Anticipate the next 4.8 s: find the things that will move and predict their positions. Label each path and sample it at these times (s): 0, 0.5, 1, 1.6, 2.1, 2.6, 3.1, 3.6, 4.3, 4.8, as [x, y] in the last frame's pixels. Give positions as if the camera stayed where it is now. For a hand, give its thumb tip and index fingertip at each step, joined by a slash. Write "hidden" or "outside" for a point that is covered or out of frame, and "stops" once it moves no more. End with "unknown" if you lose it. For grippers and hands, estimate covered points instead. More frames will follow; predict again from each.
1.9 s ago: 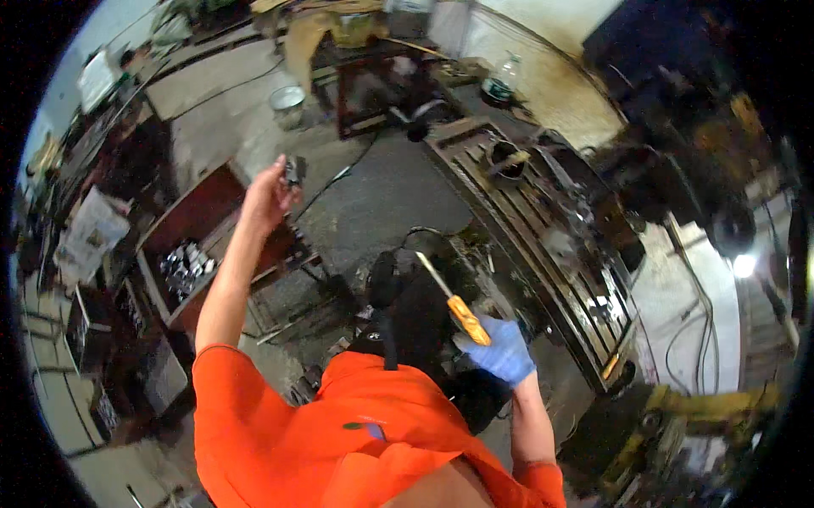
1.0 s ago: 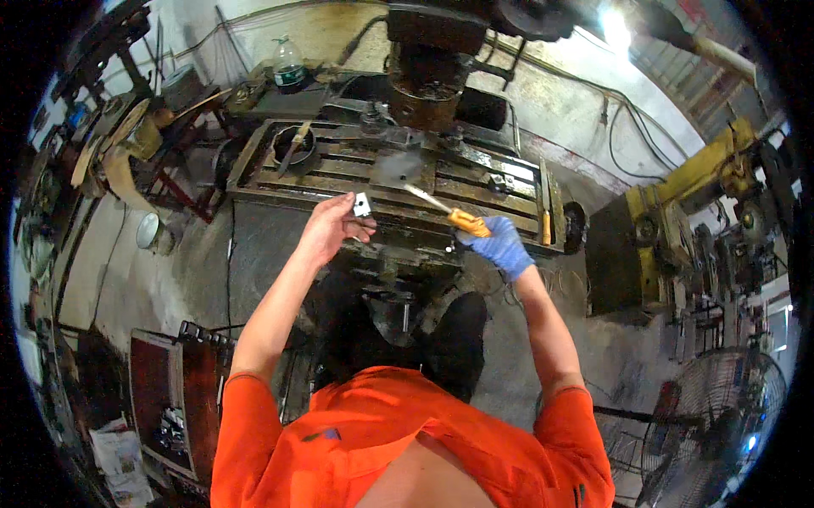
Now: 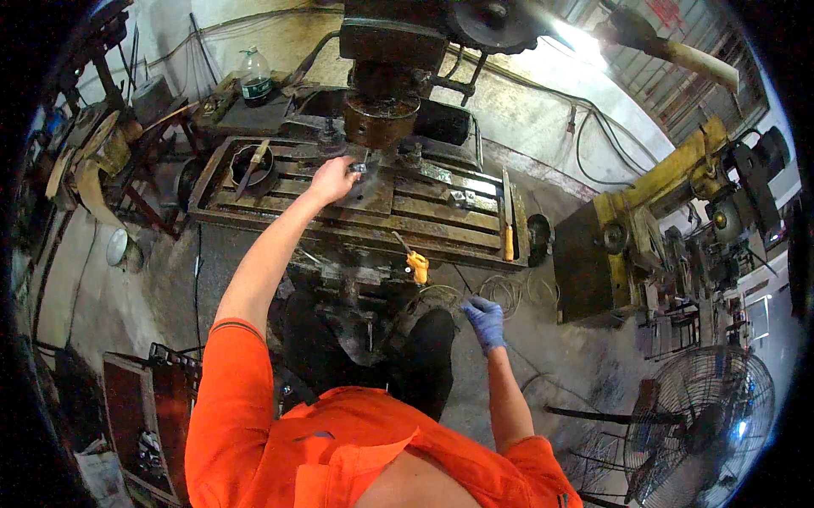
small metal block: [357, 168] [370, 160] [371, 158] [370, 160] [358, 159] [271, 197] [259, 204] [131, 293] hidden hidden
long machine feed lever: [661, 48] [661, 48] [661, 48] [605, 137] [594, 142] [580, 146] [568, 151] [577, 142] [608, 127] [645, 109]
left hand: [357, 176]/[355, 161] [371, 171]/[366, 159] [368, 167]/[361, 158] [370, 167]/[357, 160] [354, 168]/[353, 157] [278, 199]/[279, 188] [264, 202]/[265, 191] [138, 289]/[135, 278] [179, 426]/[173, 424] [168, 417]/[165, 418]
right hand: [464, 305]/[464, 301] [485, 320]/[487, 316] [755, 131]/[747, 83] [669, 210]/[634, 199] [660, 223]/[624, 220] [637, 227]/[603, 218] [623, 234]/[591, 239] [635, 233]/[606, 230] [661, 187]/[651, 174] [702, 202]/[707, 170]

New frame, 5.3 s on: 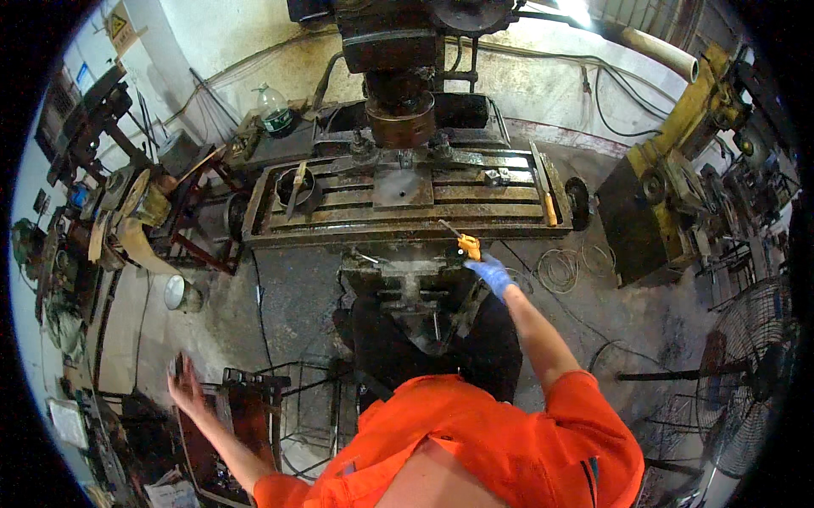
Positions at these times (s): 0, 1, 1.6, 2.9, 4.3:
yellow air blow gun: [468, 244] [439, 197] [460, 243] [469, 247] [469, 247]
small metal block: [177, 368] [260, 255] [353, 218] [404, 162] [340, 179]
long machine feed lever: [623, 33] [623, 33] [623, 33] [623, 33] [577, 83]
left hand: [170, 373]/[173, 361] [261, 267]/[259, 249] [367, 221]/[358, 213] [407, 171]/[400, 162] [342, 181]/[343, 163]
right hand: [468, 262]/[472, 257] [452, 215]/[469, 213] [471, 270]/[494, 262] [492, 254]/[500, 250] [678, 140]/[642, 146]

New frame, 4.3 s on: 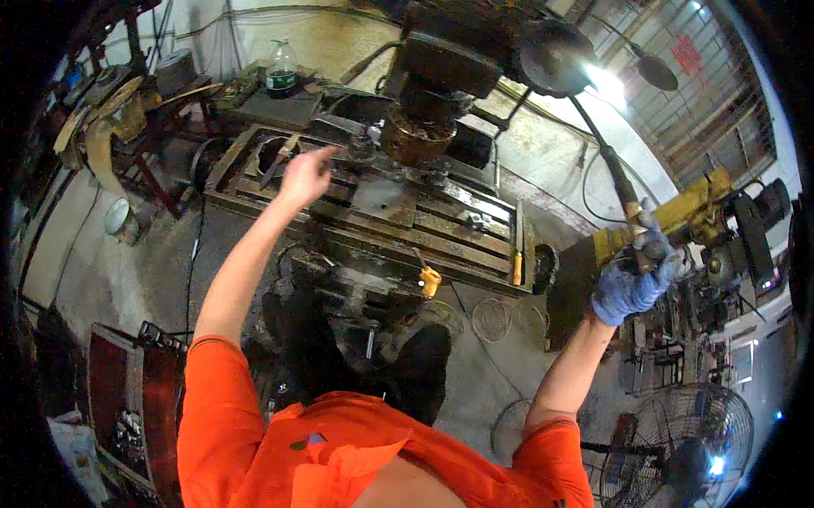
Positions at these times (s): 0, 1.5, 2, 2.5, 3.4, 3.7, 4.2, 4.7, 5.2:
yellow air blow gun: [430, 278] [430, 278] [430, 278] [430, 278] [430, 278] [430, 278] [430, 278] [423, 273] [410, 236]
small metal block: [326, 165] hidden hidden hidden hidden hidden hidden [249, 175] [216, 246]
wooden-handled oil brush: [279, 160] [378, 182] [389, 190] [380, 189] [387, 178] [377, 172] [299, 144] [279, 160] [279, 160]
long machine feed lever: [619, 180] [606, 190] [596, 196] [597, 189] [632, 165] [649, 147] [676, 118] stops
left hand: [327, 168]/[335, 150] [369, 186]/[370, 179] [371, 197]/[376, 192] [361, 196]/[364, 187] [370, 183]/[372, 178] [360, 175]/[360, 170] [284, 160]/[283, 150] [246, 175]/[251, 163] [213, 252]/[218, 237]
right hand: [677, 259]/[642, 250] [657, 274]/[623, 241] [639, 275]/[605, 264] [643, 267]/[612, 242] [691, 223]/[678, 208] [743, 191]/[731, 163] [520, 281]/[522, 277] [407, 283]/[413, 282] [413, 259]/[433, 260]

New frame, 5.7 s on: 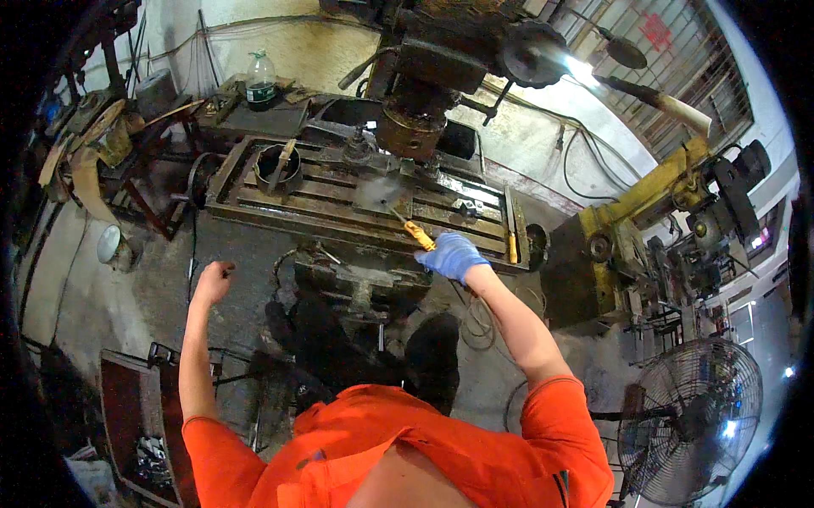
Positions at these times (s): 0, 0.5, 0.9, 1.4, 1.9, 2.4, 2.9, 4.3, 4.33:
yellow air blow gun: [417, 234] [368, 278] [326, 320] [353, 298] [356, 302] [308, 320] [307, 283] [436, 266] [436, 266]
small metal block: [228, 271] [309, 245] [246, 291] hidden hidden hidden hidden hidden hidden
small metal block: hidden hidden hidden hidden hidden [115, 317] [235, 244] [389, 169] [388, 167]
left hand: [230, 277]/[231, 266] [308, 236]/[318, 236] [242, 285]/[249, 275] [150, 431]/[144, 432] [158, 428]/[148, 427] [107, 329]/[107, 322] [230, 247]/[230, 242] [389, 175]/[387, 164] [389, 175]/[385, 165]
right hand: [422, 255]/[440, 253] [379, 303]/[395, 293] [343, 342]/[356, 333] [364, 326]/[376, 315] [365, 330]/[374, 319] [320, 348]/[325, 325] [319, 304]/[348, 295] [467, 285]/[471, 283] [476, 281]/[479, 277]

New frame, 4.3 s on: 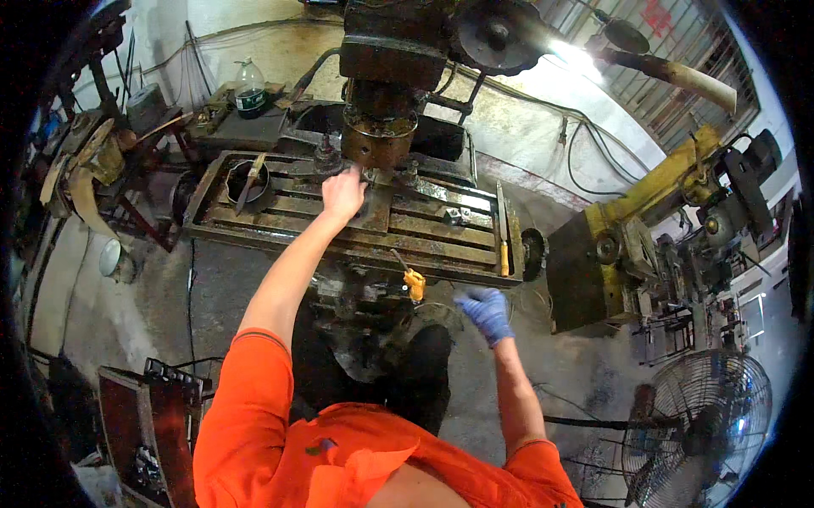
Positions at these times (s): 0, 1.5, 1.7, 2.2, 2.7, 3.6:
small metal block: [361, 175] [362, 176] [346, 180] [133, 318] [149, 437] hidden
long machine feed lever: [659, 67] [597, 159] [590, 161] [606, 176] [590, 163] [590, 157]
left hand: [362, 185]/[358, 173] [363, 184]/[354, 174] [347, 192]/[344, 178] [141, 324]/[137, 312] [155, 437]/[149, 439] [149, 441]/[150, 442]
right hand: [459, 295]/[464, 291] [652, 232]/[620, 222] [643, 234]/[612, 220] [593, 216]/[619, 213] [597, 214]/[610, 213] [635, 226]/[615, 205]

